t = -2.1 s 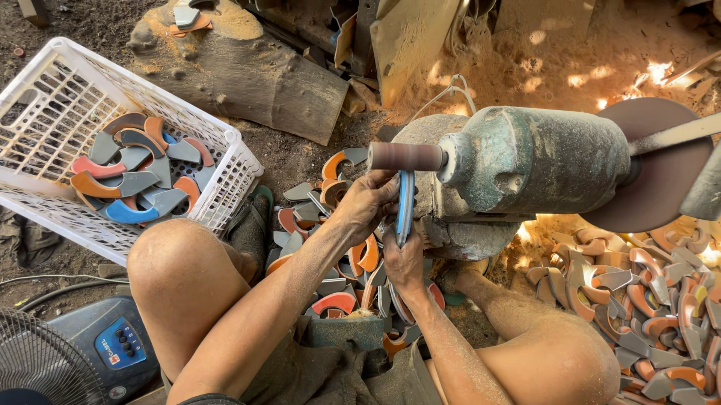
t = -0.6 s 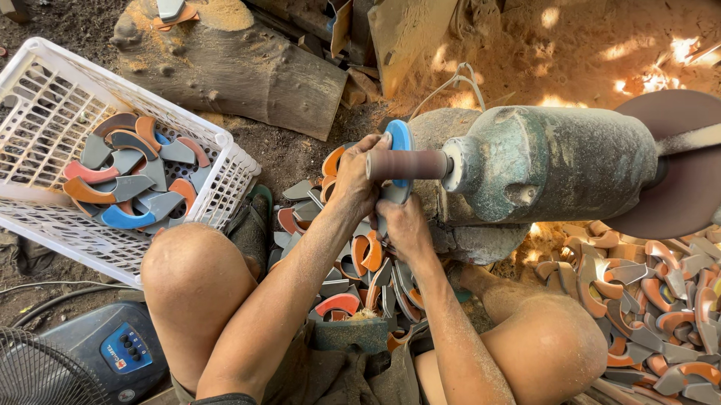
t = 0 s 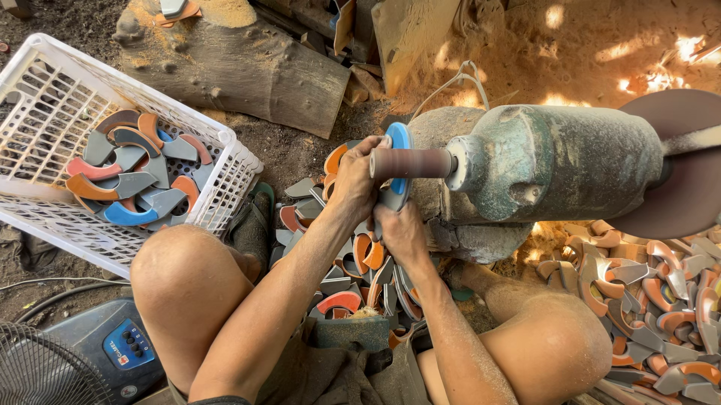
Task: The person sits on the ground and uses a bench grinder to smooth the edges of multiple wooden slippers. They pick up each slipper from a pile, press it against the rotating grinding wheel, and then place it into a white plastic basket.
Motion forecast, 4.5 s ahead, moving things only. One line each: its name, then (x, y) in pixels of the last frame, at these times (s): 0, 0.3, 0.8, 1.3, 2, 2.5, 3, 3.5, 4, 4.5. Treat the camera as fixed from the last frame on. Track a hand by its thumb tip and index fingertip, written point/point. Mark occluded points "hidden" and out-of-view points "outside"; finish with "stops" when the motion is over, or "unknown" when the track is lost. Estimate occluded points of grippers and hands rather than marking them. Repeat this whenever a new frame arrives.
blue and gray curved wooden piece: (398, 181) (396, 210) (402, 227) (398, 213) (391, 169) (393, 173) (397, 217) (397, 226) (411, 217) (411, 213)
left hand: (387, 142)/(394, 144) (388, 177)/(396, 166) (397, 198)/(404, 189) (385, 170)/(392, 170) (377, 128)/(380, 137) (380, 131)/(385, 139) (386, 174)/(393, 175) (387, 206)/(398, 182) (394, 195)/(408, 175) (395, 191)/(409, 173)
right hand: (381, 207)/(375, 217) (371, 227)/(366, 229) (343, 243)/(335, 237) (352, 230)/(348, 232) (362, 190)/(360, 189) (363, 196)/(360, 194) (351, 234)/(349, 235) (422, 251)/(399, 229) (430, 225)/(423, 226) (433, 223)/(426, 225)

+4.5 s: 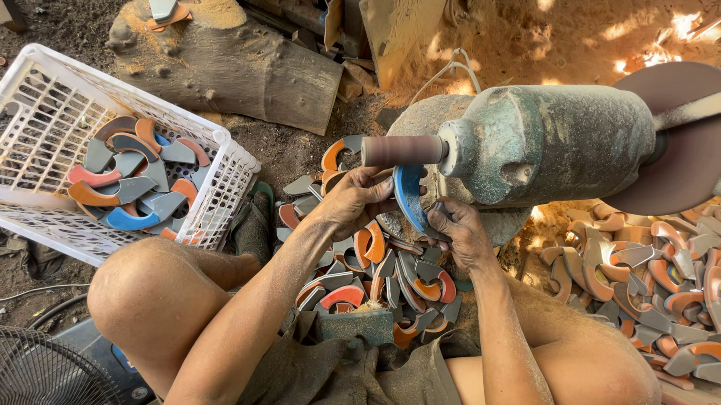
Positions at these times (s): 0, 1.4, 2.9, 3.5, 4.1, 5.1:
blue and gray curved wooden piece: (410, 205) (406, 158) (402, 212) (400, 168) (399, 170) (405, 220)
left hand: (392, 183)/(406, 164) (389, 116)/(401, 111) (384, 191)/(398, 164) (384, 120)/(385, 126) (386, 127)/(383, 126) (391, 202)/(390, 182)
right hand: (432, 213)/(426, 217) (422, 173)/(414, 180) (424, 218)/(411, 220) (403, 186)/(395, 189) (403, 186)/(396, 195) (427, 229)/(400, 210)

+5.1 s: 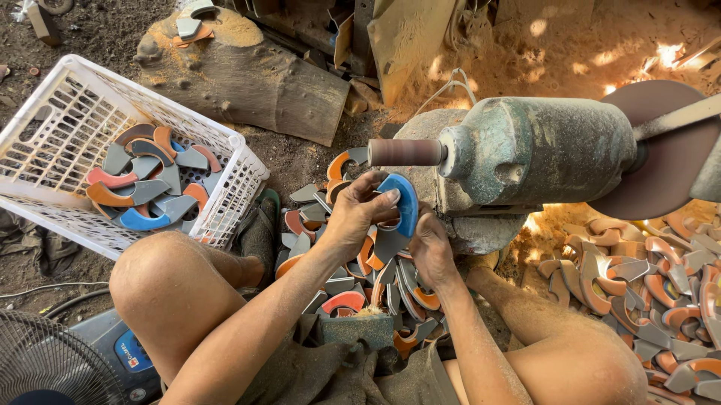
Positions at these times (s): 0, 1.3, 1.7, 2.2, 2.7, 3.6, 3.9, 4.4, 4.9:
blue and gray curved wooden piece: (406, 214) (399, 201) (400, 203) (391, 209) (399, 171) (409, 134) stops
left hand: (394, 197)/(392, 180) (394, 156)/(398, 161) (393, 165)/(404, 170) (380, 169)/(389, 161) (386, 173)/(396, 173) (393, 131)/(404, 131) (398, 137)/(405, 131) (396, 163)/(400, 162) (394, 151)/(399, 150)
right hand: (426, 220)/(401, 205) (405, 167)/(390, 180) (408, 181)/(391, 197) (387, 220)/(390, 228) (383, 205)/(383, 200) (391, 160)/(389, 148) (390, 160)/(387, 147) (395, 195)/(393, 204) (398, 184)/(396, 194)

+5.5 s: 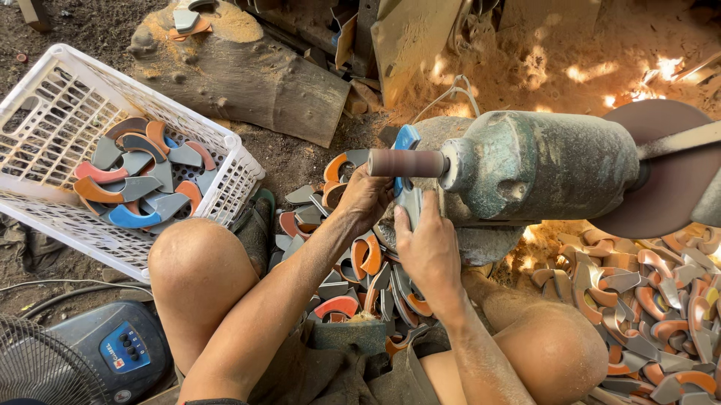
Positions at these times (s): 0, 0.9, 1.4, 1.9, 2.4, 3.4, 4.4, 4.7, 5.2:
blue and gray curved wooden piece: (403, 182) (406, 189) (410, 165) (402, 208) (406, 180) (407, 176) (399, 223) (403, 206) (410, 169)
left hand: (394, 165)/(397, 160) (395, 180)/(405, 178) (398, 152)/(401, 145) (385, 192)/(395, 181) (397, 171)/(403, 166) (396, 166)/(397, 163) (380, 212)/(383, 216) (386, 196)/(395, 192) (396, 165)/(404, 160)
right hand: (399, 205)/(414, 202) (415, 213)/(420, 213) (407, 196)/(416, 188) (418, 225)/(417, 225) (413, 207)/(411, 212) (416, 201)/(412, 202) (425, 242)/(420, 241) (424, 222)/(419, 220) (416, 194)/(413, 195)

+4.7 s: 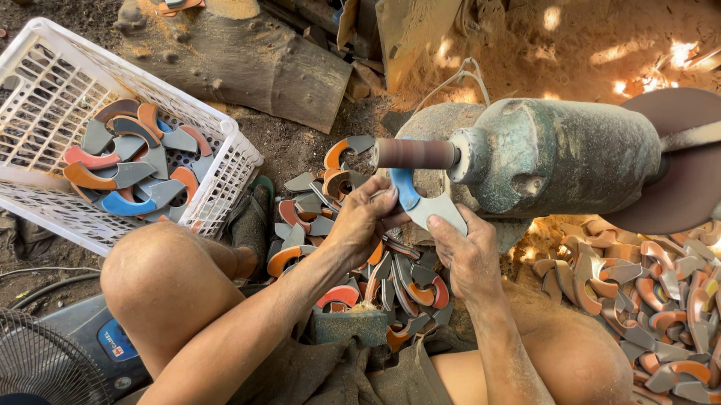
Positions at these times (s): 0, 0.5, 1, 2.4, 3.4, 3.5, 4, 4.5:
blue and gray curved wooden piece: (412, 202) (419, 164) (413, 205) (402, 203) (406, 181) (406, 192) (409, 165) (409, 159)
left hand: (394, 191)/(403, 187) (405, 158)/(413, 153) (395, 194)/(400, 195) (385, 139)/(400, 141) (396, 111)/(413, 119) (398, 121)/(413, 133) (381, 100)/(399, 100) (383, 95)/(400, 92)
right hand: (435, 221)/(429, 217) (427, 191)/(423, 191) (434, 223)/(430, 228) (422, 220)/(407, 220) (415, 200)/(398, 190) (416, 207)/(399, 198) (424, 179)/(408, 173) (424, 177)/(412, 171)

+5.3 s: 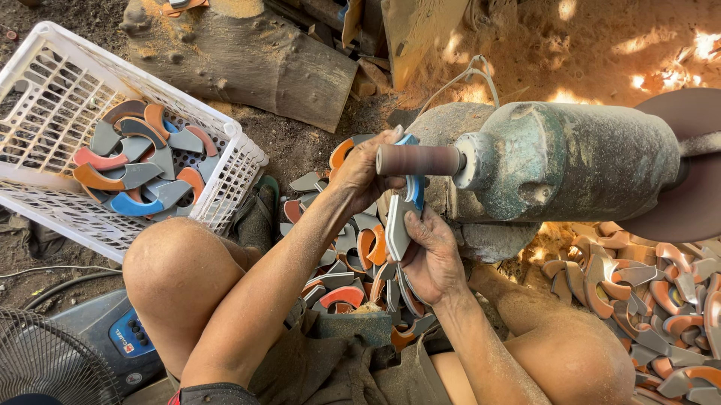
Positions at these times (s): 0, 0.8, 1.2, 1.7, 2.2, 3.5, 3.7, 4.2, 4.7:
blue and gray curved wooden piece: (410, 197) (404, 191) (403, 223) (405, 210) (408, 217) (420, 134) (419, 133) (416, 152) (406, 144)
left hand: (396, 131)/(408, 145) (398, 121)/(411, 136) (399, 171)/(409, 180) (402, 161)/(412, 167) (406, 174)/(415, 181) (404, 136)/(415, 142) (404, 141)/(409, 144) (401, 171)/(406, 166) (405, 157)/(411, 149)
right hand: (414, 215)/(400, 201) (413, 210)/(394, 203) (424, 213)/(396, 220) (414, 189)/(401, 205) (425, 209)/(402, 222) (387, 173)/(390, 184) (387, 174)/(389, 184) (386, 202)/(389, 206) (411, 191)/(412, 190)

